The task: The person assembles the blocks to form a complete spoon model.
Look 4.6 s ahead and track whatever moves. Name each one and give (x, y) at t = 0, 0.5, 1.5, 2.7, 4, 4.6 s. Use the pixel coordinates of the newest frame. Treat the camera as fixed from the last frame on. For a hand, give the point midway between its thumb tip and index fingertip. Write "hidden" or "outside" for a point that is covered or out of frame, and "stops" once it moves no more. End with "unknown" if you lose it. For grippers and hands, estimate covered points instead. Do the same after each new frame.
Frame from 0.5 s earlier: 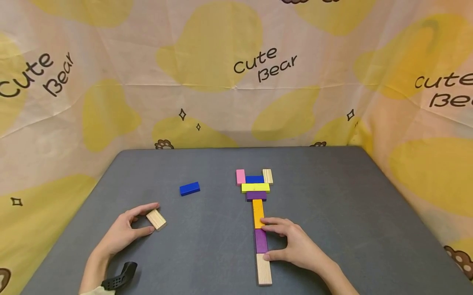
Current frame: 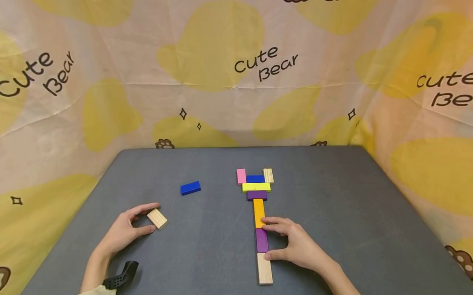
natural wooden block: (157, 219) (158, 219) (161, 219) (193, 199) (252, 170) (253, 170)
left hand: (155, 216) (155, 217) (155, 219) (187, 202) (246, 171) (245, 168)

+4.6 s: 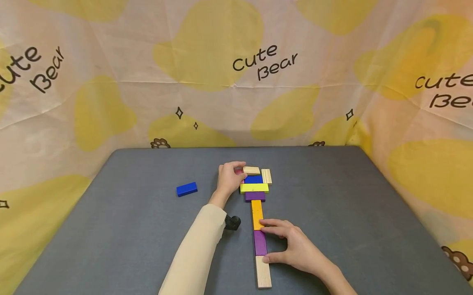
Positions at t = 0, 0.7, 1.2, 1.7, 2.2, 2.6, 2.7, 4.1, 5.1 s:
left hand: (243, 169) (244, 166) (245, 168) (245, 168) (241, 167) (233, 166) (229, 168) (176, 190) (179, 191)

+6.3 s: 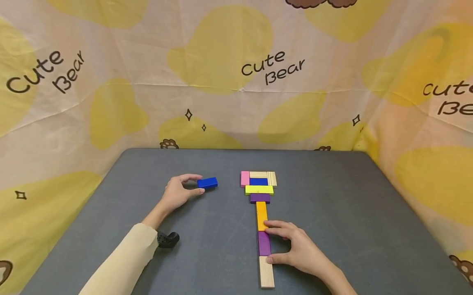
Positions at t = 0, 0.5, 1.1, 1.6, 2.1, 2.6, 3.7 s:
blue block: (208, 183) (237, 168) (249, 165) (257, 165) stops
left hand: (200, 184) (229, 168) (242, 165) (250, 164) stops

